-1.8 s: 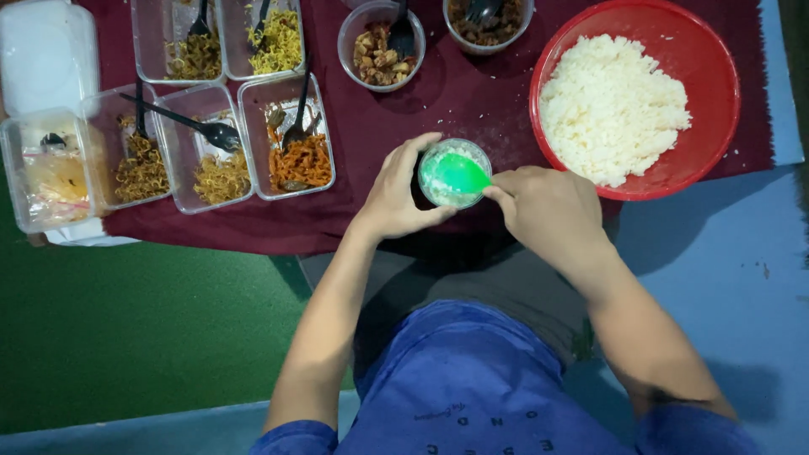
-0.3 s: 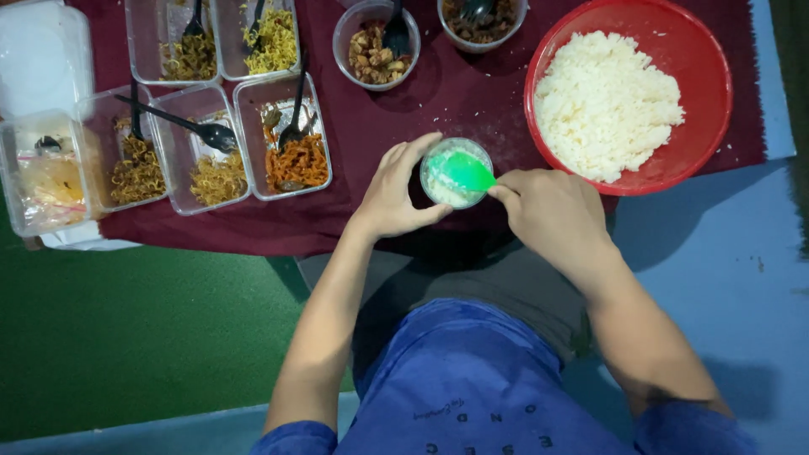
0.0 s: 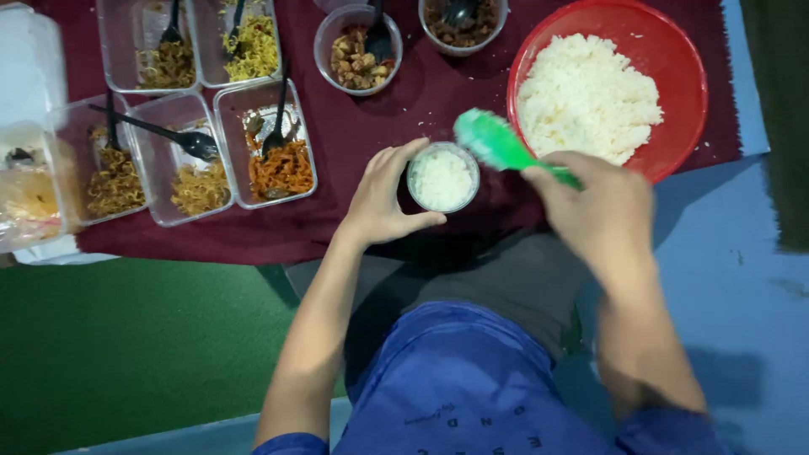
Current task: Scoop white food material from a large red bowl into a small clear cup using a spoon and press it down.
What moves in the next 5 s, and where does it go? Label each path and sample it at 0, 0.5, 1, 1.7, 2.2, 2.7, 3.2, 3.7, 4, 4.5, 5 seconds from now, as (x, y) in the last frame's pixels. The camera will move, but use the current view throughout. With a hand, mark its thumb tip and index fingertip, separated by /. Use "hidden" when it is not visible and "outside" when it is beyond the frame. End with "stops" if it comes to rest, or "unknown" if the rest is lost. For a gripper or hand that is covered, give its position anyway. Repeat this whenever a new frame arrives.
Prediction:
green plastic spoon: (506, 149) (602, 113) (560, 124) (572, 125) (463, 172) (473, 153) (483, 168) (470, 185) (469, 180) (464, 191) (462, 181)
right hand: (535, 169)/(540, 166) (625, 141)/(623, 147) (575, 161)/(581, 150) (608, 145)/(603, 143) (510, 188)/(497, 180) (514, 188)/(505, 175) (519, 190)/(516, 178) (495, 199)/(497, 196) (498, 192)/(493, 193) (496, 199)/(489, 199) (495, 195)/(486, 194)

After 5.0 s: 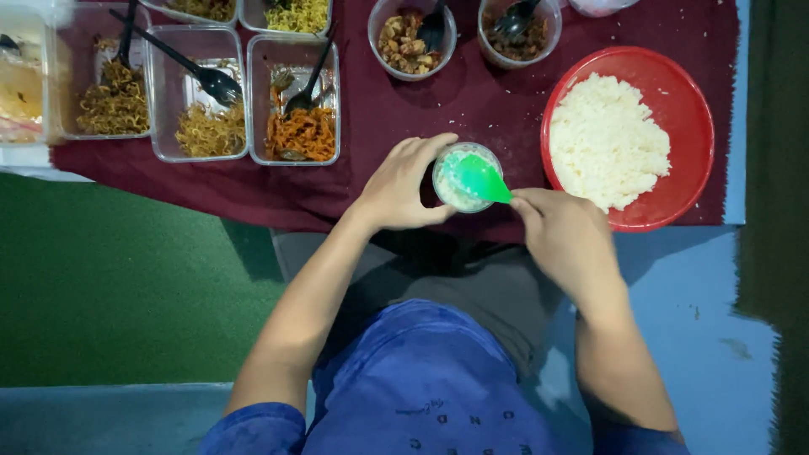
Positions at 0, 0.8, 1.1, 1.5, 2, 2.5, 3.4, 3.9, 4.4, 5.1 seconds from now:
left hand: (454, 218)/(456, 137) (470, 229)/(462, 135) (469, 222)/(450, 132) (469, 218)/(451, 140) (467, 218)/(451, 139) (467, 220)/(459, 140) (462, 221)/(457, 143) (461, 220)/(458, 145) (458, 218)/(457, 139) (461, 212)/(450, 139)
right hand: (516, 203)/(505, 200) (507, 206)/(499, 202) (503, 210)/(497, 208) (501, 207)/(500, 205) (505, 204)/(506, 218) (505, 202)/(503, 208) (512, 202)/(504, 208) (509, 210)/(505, 212) (508, 208)/(502, 201) (508, 208)/(502, 202)

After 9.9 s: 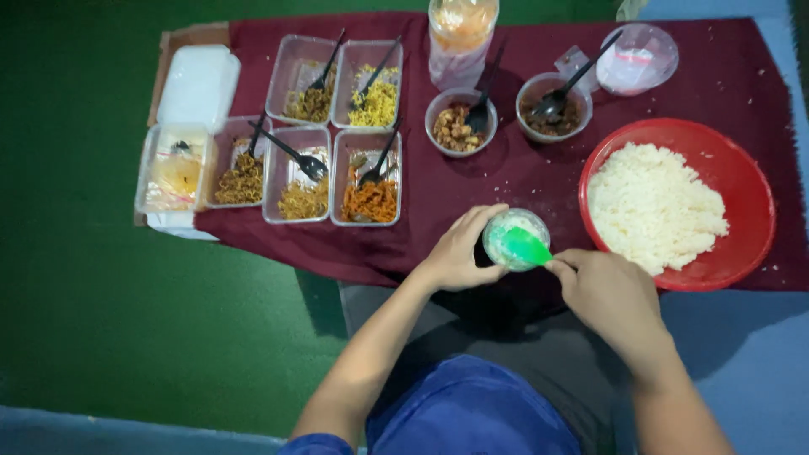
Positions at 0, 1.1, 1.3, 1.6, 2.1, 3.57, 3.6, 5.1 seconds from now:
right hand: (554, 266)/(557, 272) (559, 266)/(557, 273) (559, 265)/(551, 264) (556, 264)/(555, 272) (542, 261)/(543, 255) (549, 256)/(545, 259) stops

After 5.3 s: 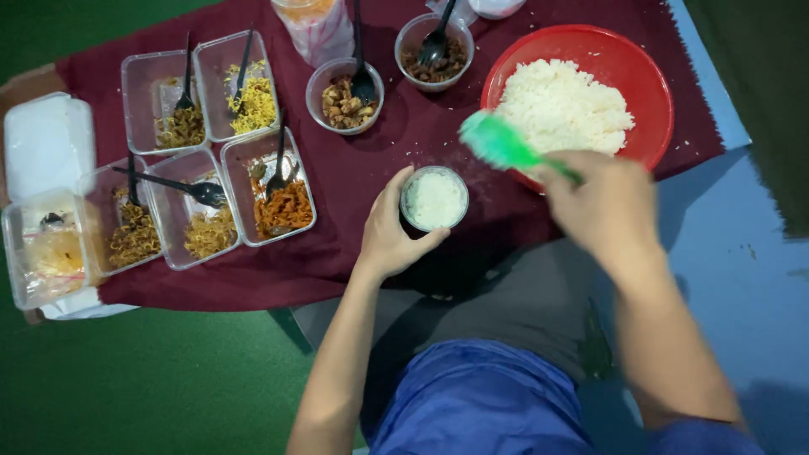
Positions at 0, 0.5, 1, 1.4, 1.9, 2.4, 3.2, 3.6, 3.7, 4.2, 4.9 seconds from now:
green plastic spoon: (511, 148) (551, 121) (534, 126) (526, 130) (536, 133) (469, 176) (472, 171) (460, 182) (457, 179) (450, 191) (442, 192)
small clear cup of rice: (434, 200) (433, 199) (440, 199) (440, 199) (435, 201) (431, 203) (416, 206) stops
left hand: (444, 233)/(410, 168) (445, 232)/(409, 168) (491, 198)/(455, 118) (510, 179)/(485, 120) (506, 189)/(472, 121) (456, 240)/(400, 165) (450, 236)/(397, 168) stops
right hand: (542, 169)/(547, 159) (578, 147)/(580, 150) (563, 143)/(563, 157) (547, 157)/(552, 159) (558, 150)/(556, 143) (500, 192)/(499, 185) (501, 187)/(500, 181) (492, 192)/(488, 181) (489, 193)/(487, 182) (483, 205)/(475, 192) (476, 201)/(472, 187)

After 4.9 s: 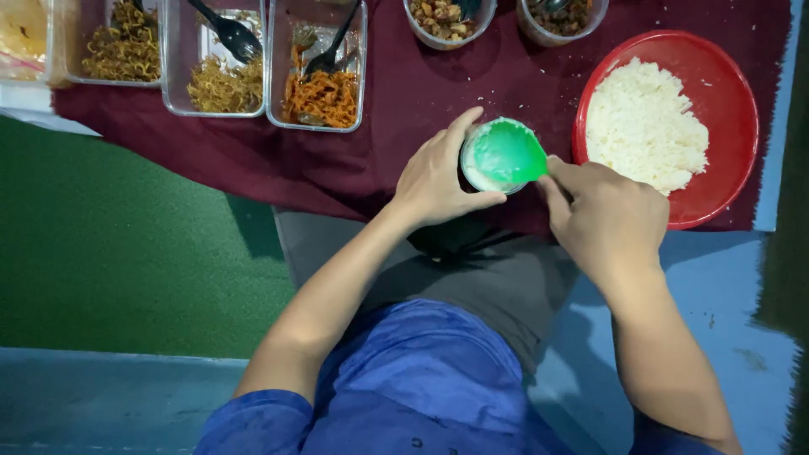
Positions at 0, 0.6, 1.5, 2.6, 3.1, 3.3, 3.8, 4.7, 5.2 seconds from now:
green plastic spoon: (516, 155) (516, 166) (523, 171) (542, 167) (527, 172) (532, 169) (532, 172) (542, 168) (531, 181)
small clear cup of rice: (496, 159) (498, 161) (510, 163) (515, 160) (518, 167) stops
left hand: (502, 200)/(479, 108) (505, 202)/(481, 111) (500, 207)/(484, 134) (498, 196)/(494, 121) (507, 208)/(493, 130) (504, 210)/(498, 130) (501, 208)/(498, 129) stops
right hand: (548, 180)/(550, 164) (546, 186)/(548, 184) (552, 188)/(550, 182) (565, 188)/(569, 201) (546, 194)/(546, 202) (550, 192)/(553, 201) (558, 192)/(557, 197) (563, 195)/(561, 197) (551, 201)/(555, 212)

